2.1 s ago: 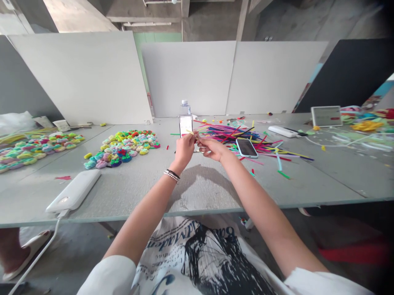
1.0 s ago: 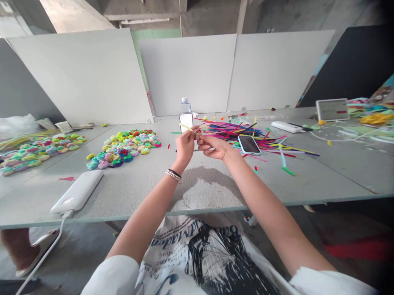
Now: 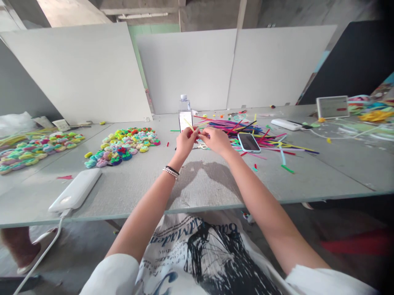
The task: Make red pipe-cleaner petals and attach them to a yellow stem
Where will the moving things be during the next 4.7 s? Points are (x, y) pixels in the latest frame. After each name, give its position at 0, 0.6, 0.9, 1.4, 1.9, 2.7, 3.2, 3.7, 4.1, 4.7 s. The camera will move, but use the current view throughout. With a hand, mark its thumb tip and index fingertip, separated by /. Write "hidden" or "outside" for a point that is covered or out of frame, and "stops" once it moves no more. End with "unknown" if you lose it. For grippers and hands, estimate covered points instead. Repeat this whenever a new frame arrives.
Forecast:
left hand: (198, 130)/(198, 130) (204, 135)/(202, 132) (204, 133)/(203, 132) (197, 126)/(201, 126) (203, 128)/(201, 130) (196, 128)/(195, 125) (203, 130)/(206, 131) (198, 127)/(198, 129) (198, 128)/(197, 128) (206, 136)/(202, 118)
right hand: (200, 135)/(201, 137) (201, 128)/(201, 130) (203, 124)/(206, 130) (205, 124)/(204, 127) (203, 124)/(206, 129) (195, 135)/(195, 137) (203, 127)/(204, 129) (196, 128)/(196, 129) (197, 128)/(196, 133) (202, 129)/(202, 131)

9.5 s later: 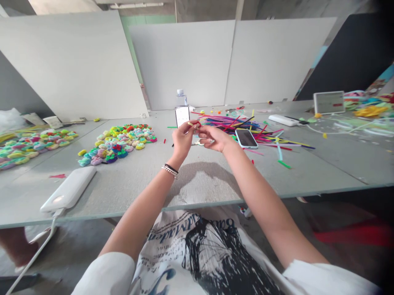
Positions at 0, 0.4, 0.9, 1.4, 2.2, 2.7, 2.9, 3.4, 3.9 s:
left hand: (197, 125)/(198, 122) (197, 128)/(197, 128) (196, 123)/(196, 122) (197, 125)/(198, 123) (196, 129)/(195, 135) (195, 126)/(191, 124) (196, 125)/(197, 123) (199, 125)/(194, 119) (197, 123)/(196, 115)
right hand: (197, 129)/(198, 131) (198, 132)/(199, 138) (197, 127)/(193, 132) (198, 131)/(199, 132) (195, 138)/(196, 141) (196, 134)/(197, 134) (200, 126)/(199, 126) (201, 123)/(202, 127) (199, 125)/(198, 130)

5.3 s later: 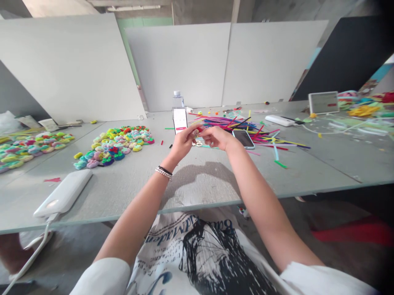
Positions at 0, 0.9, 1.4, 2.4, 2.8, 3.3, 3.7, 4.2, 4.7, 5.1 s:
red and yellow pipe-cleaner flower: (199, 131) (191, 129) (194, 129) (189, 128) (192, 127) (196, 129) stops
left hand: (199, 131)/(204, 126) (190, 124)/(193, 121) (191, 122)/(194, 120) (185, 122)/(194, 127) (190, 127)/(193, 130) (192, 131)/(195, 130) (192, 126)/(197, 131) (191, 125)/(197, 131) (191, 126)/(197, 131) (194, 129)/(194, 133)
right hand: (197, 136)/(203, 135) (196, 127)/(192, 129) (197, 124)/(194, 127) (193, 132)/(185, 120) (193, 134)/(187, 119) (194, 133)/(189, 123) (194, 131)/(189, 125) (191, 136)/(187, 122) (190, 134)/(189, 124) (195, 134)/(188, 123)

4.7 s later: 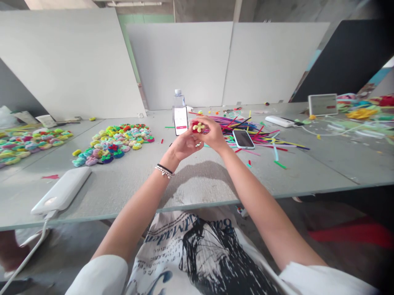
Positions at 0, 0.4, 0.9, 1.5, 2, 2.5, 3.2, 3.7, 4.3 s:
left hand: (192, 124)/(198, 129) (195, 127)/(196, 132) (195, 128)/(197, 130) (195, 129)/(197, 128) (196, 132)/(200, 129) (193, 124)/(199, 128) (192, 122)/(199, 127) (196, 125)/(199, 123) (192, 124)/(194, 123)
right hand: (191, 133)/(191, 122) (196, 133)/(189, 122) (194, 132)/(190, 121) (194, 133)/(190, 123) (195, 133)/(192, 131) (196, 135)/(192, 121) (196, 130)/(192, 122) (195, 129)/(191, 119) (194, 130)/(190, 124)

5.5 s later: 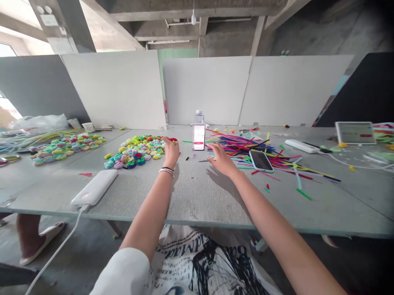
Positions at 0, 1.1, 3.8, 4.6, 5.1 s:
red and yellow pipe-cleaner flower: (174, 141) (153, 159) stops
left hand: (177, 145)/(171, 139) (150, 161)/(152, 154) (204, 168)/(207, 164) (204, 169)/(206, 165) (213, 154)/(212, 159)
right hand: (209, 158)/(206, 146) (203, 170)/(198, 161) unknown

